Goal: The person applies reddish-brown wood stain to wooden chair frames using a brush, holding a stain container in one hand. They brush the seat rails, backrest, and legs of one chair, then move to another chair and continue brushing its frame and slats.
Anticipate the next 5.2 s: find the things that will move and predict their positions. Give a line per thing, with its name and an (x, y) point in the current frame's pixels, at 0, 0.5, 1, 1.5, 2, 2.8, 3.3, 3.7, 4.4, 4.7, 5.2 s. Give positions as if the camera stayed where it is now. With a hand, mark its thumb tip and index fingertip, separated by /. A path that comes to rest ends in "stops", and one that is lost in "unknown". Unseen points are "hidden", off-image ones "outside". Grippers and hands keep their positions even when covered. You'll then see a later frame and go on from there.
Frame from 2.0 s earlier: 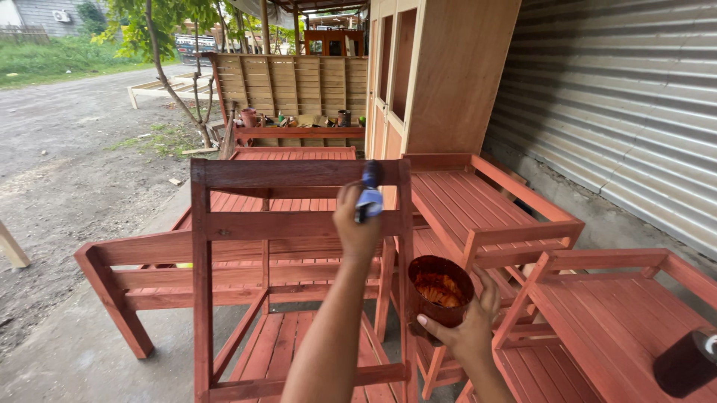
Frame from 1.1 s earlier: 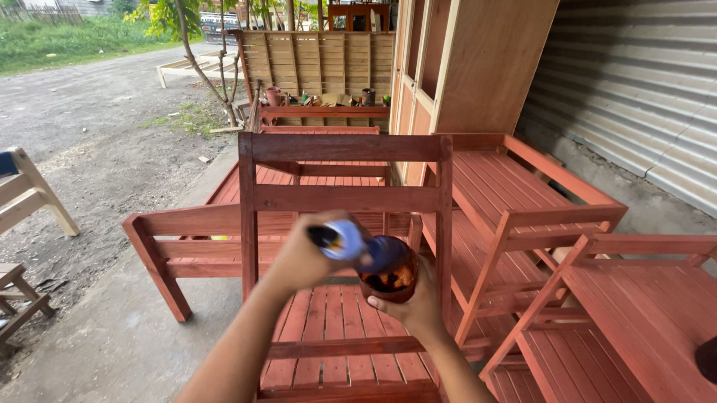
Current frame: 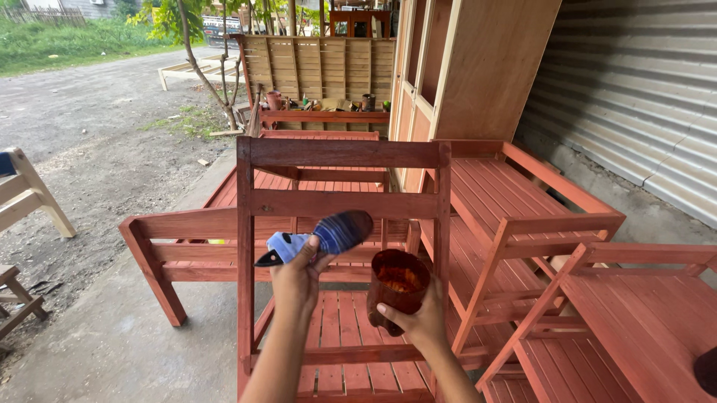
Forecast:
brush wrapped in blue cloth: (318, 238) (270, 229) (336, 237) (302, 226) (283, 231) (264, 221) (367, 221) (446, 225) (335, 243) (441, 292) (435, 309)
cut plastic bottle stain container: (398, 289) (396, 277) (424, 286) (430, 288) (401, 294) (394, 302) (443, 302) (485, 303) (474, 302) (452, 305) (425, 312)
left hand: (315, 238)/(307, 235) (276, 228)/(263, 225) (344, 255)/(338, 232) (310, 225)/(296, 217) (287, 242)/(281, 224) (269, 219)/(259, 212) (376, 239)/(369, 218) (455, 240)/(450, 225) (344, 239)/(332, 237) (446, 307)/(443, 286) (431, 318)/(443, 304)
right hand: (378, 306)/(412, 267) (379, 303)/(419, 263) (406, 313)/(439, 276) (413, 313)/(445, 281) (381, 318)/(411, 280) (374, 326)/(410, 290) (424, 325)/(456, 289) (464, 328)/(494, 293) (456, 329)/(488, 294) (432, 330)/(465, 289) (401, 338)/(429, 294)

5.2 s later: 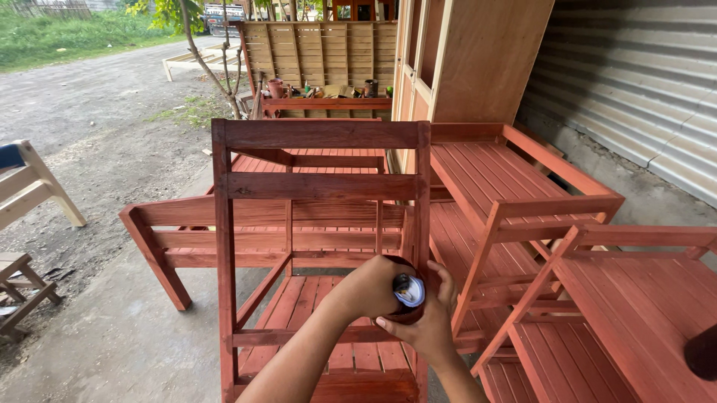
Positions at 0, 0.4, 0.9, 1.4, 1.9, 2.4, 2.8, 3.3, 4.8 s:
brush wrapped in blue cloth: (408, 290) (355, 228) (303, 203) (227, 221) (208, 219) (287, 222) (431, 229) (402, 205) (219, 216)
cut plastic bottle stain container: (401, 293) (407, 283) (411, 275) (395, 281) (415, 284) (422, 291) (484, 300) (465, 295) (357, 285)
left hand: (404, 299)/(416, 284) (366, 233)/(354, 226) (309, 204)/(299, 204) (231, 218)/(221, 211) (213, 212)/(197, 219) (293, 234)/(285, 221) (433, 244)/(432, 228) (405, 213)/(399, 199) (219, 210)/(211, 216)
right hand: (376, 319)/(406, 276) (388, 302)/(420, 268) (393, 295)/(427, 258) (376, 301)/(407, 266) (396, 304)/(429, 269) (403, 311)/(436, 276) (463, 320)/(500, 288) (447, 316)/(480, 281) (339, 306)/(369, 269)

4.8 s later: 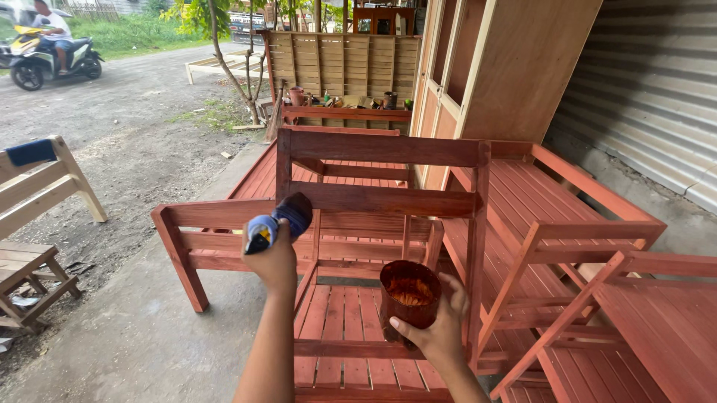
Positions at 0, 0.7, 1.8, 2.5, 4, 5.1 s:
brush wrapped in blue cloth: (279, 222) (274, 206) (294, 211) (373, 219) (320, 214) (444, 266)
cut plastic bottle stain container: (409, 299) (393, 294) (408, 290) (464, 303) (483, 314) (506, 344)
left hand: (280, 216)/(270, 222) (282, 197)/(273, 198) (295, 218)/(289, 203) (376, 236)/(371, 212) (330, 222)/(318, 207) (457, 263)/(441, 259)
right hand: (391, 319)/(421, 284) (376, 315)/(402, 280) (392, 309)/(418, 276) (448, 325)/(476, 288) (467, 335)/(497, 299) (491, 365)/(515, 322)

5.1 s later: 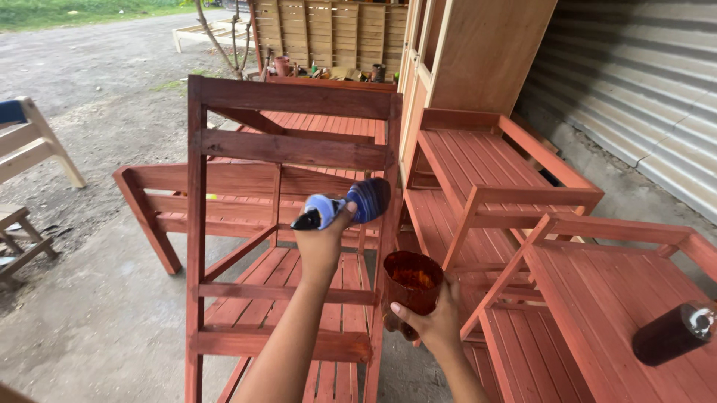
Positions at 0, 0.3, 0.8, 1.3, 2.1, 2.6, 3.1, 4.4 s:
brush wrapped in blue cloth: (342, 208) (362, 248) (332, 280) (285, 351) outside outside outside (164, 83)
cut plastic bottle stain container: (411, 289) (398, 300) (364, 313) (285, 354) outside outside outside (225, 275)
left hand: (353, 205)/(341, 203) (371, 258)/(361, 247) (341, 287)/(332, 273) (273, 361)/(290, 344) outside outside outside (167, 80)/(165, 82)
right hand: (393, 306)/(425, 270) (380, 316)/(412, 275) (345, 337)/(379, 287) (260, 388)/(305, 321) outside outside outside (196, 290)/(255, 258)

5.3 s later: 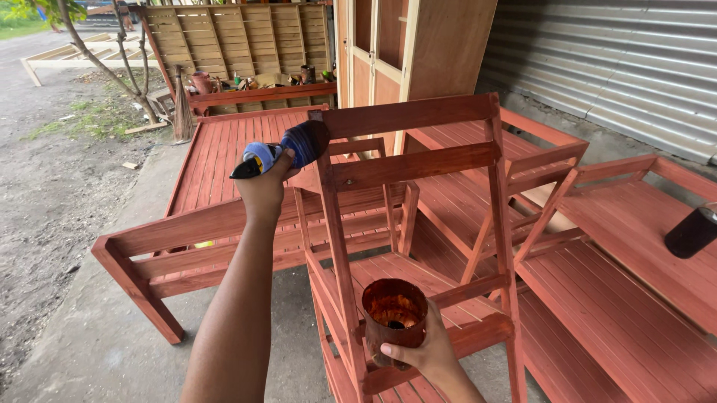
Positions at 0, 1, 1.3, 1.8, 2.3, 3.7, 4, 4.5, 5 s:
brush wrapped in blue cloth: (281, 151) (294, 213) (302, 236) (313, 280) (321, 321) (320, 276) (289, 199) (296, 132) (314, 167)
cut plastic bottle stain container: (394, 318) (405, 341) (410, 352) (421, 375) outside (400, 379) (389, 345) (386, 327) (395, 337)
left hand: (287, 151)/(277, 149) (302, 213)/(291, 212) (309, 236)/(298, 235) (321, 280)/(310, 284) (329, 321)/(318, 321) (329, 274)/(319, 269) (300, 199)/(289, 196) (304, 138)/(298, 122) (309, 185)/(320, 169)
right hand: (382, 345)/(405, 296) (396, 371)/(416, 315) (402, 385)/(421, 327) outside/(428, 344) outside/(435, 377) outside/(411, 351) (381, 377)/(400, 321) (376, 354)/(400, 300) (383, 369)/(406, 312)

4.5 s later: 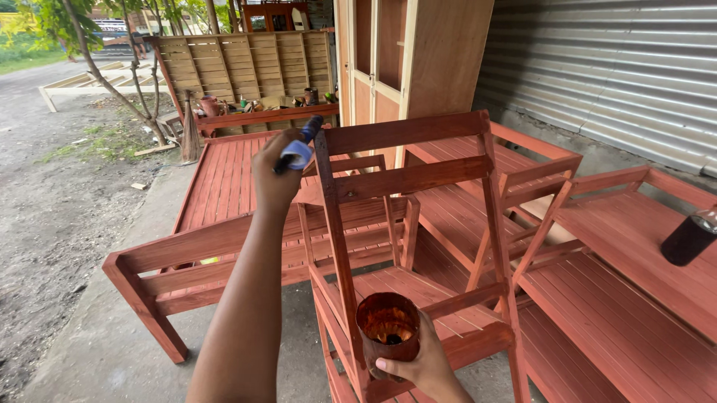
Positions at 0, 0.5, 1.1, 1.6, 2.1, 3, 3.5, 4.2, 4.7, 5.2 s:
brush wrapped in blue cloth: (300, 146) (318, 178) (316, 173) (316, 156) (322, 199) (351, 301) (358, 351) (367, 399) outside outside
cut plastic bottle stain container: (389, 332) (397, 342) (420, 352) (411, 337) (407, 352) outside outside outside outside outside
left hand: (308, 152)/(302, 137) (312, 196)/(323, 180) (310, 187)/(319, 169) (311, 169)/(321, 153) (321, 215)/(327, 197) (351, 315)/(356, 303) (360, 366)/(366, 356) outside outside outside
right hand: (379, 358)/(402, 307) (386, 372)/(407, 318) (412, 382)/(430, 329) (399, 365)/(422, 310) (396, 382)/(416, 327) outside outside outside/(439, 385) outside outside

